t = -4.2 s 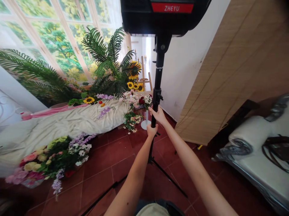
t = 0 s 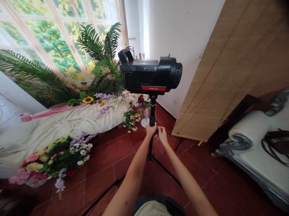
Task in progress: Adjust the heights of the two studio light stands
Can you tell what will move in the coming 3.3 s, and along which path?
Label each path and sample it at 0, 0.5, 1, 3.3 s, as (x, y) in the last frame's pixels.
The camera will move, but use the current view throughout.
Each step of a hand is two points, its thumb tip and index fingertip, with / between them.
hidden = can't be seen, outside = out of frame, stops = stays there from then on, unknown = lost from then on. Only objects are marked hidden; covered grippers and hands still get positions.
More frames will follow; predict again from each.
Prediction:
right hand: (159, 127)/(158, 128) (158, 131)/(159, 132) (158, 131)/(159, 133) (102, 173)/(104, 178)

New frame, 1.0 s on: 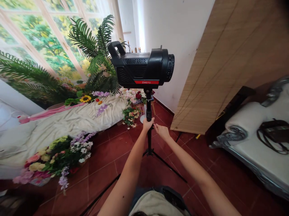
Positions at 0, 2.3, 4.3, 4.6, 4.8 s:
left hand: (154, 118)/(153, 122) outside outside outside outside
right hand: (154, 126)/(156, 127) (101, 168)/(103, 173) unknown

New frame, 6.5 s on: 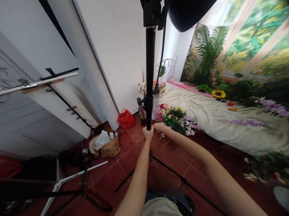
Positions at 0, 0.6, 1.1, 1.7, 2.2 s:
right hand: (155, 131)/(153, 129) (155, 128)/(153, 128) (157, 135)/(154, 129) (141, 110)/(146, 105) (143, 106)/(145, 106)

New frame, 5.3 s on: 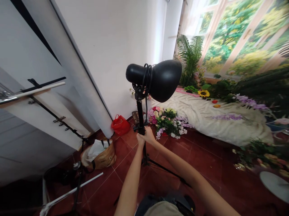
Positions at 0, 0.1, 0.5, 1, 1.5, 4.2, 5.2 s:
right hand: (139, 135)/(141, 130) (143, 136)/(144, 130) (149, 133)/(145, 130) (147, 130)/(146, 132) (149, 135)/(147, 133) (190, 180)/(191, 182) outside

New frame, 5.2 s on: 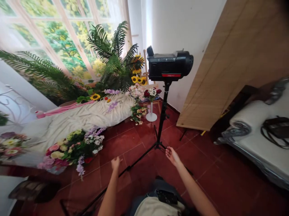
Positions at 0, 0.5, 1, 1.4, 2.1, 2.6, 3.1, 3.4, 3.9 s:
black ZHEYU studio light on tripod stand: (164, 104) (164, 104) (164, 98) (164, 98) (163, 98) (163, 98) (163, 96) (162, 96) (163, 83)
right hand: (169, 148)/(168, 148) (172, 119)/(171, 119) (170, 111)/(169, 113) (170, 112)/(170, 114) (167, 114)/(167, 117) (166, 118)/(166, 114) (161, 114)/(161, 111) (162, 114)/(161, 112) (161, 114)/(161, 114)

